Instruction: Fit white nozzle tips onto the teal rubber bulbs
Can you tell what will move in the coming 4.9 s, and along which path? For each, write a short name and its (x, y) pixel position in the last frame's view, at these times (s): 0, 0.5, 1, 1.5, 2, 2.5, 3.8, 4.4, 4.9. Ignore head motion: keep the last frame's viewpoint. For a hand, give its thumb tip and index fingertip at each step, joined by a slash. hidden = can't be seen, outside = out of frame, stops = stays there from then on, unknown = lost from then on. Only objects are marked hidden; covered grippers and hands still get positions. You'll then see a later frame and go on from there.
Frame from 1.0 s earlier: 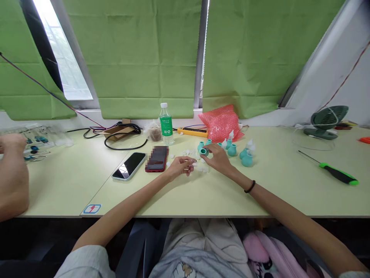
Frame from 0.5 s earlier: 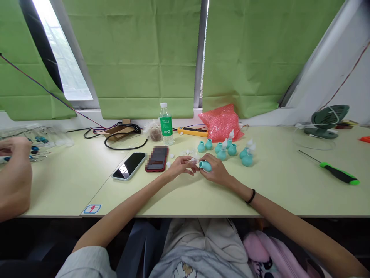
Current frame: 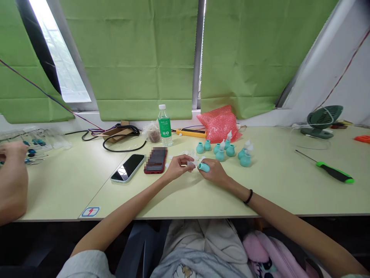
teal rubber bulb: (204, 167) (203, 170) (206, 172) (210, 161) (212, 158) (208, 165) (205, 167) (204, 172) (204, 172)
small translucent white nozzle insert: (191, 164) (195, 168) (198, 173) (204, 159) (207, 151) (203, 163) hidden hidden hidden
left hand: (195, 166)/(195, 162) (197, 171)/(198, 170) (199, 177)/(202, 171) (195, 166)/(198, 157) (196, 171)/(200, 162) (175, 156)/(179, 151) (192, 166)/(193, 161) (192, 173)/(194, 169) (191, 170)/(193, 167)
right hand: (201, 168)/(201, 168) (204, 170)/(202, 170) (200, 181)/(201, 178) (202, 167)/(205, 168) (203, 158)/(206, 160) (200, 168)/(204, 169) (198, 171)/(201, 169) (198, 177)/(203, 177) (196, 176)/(201, 179)

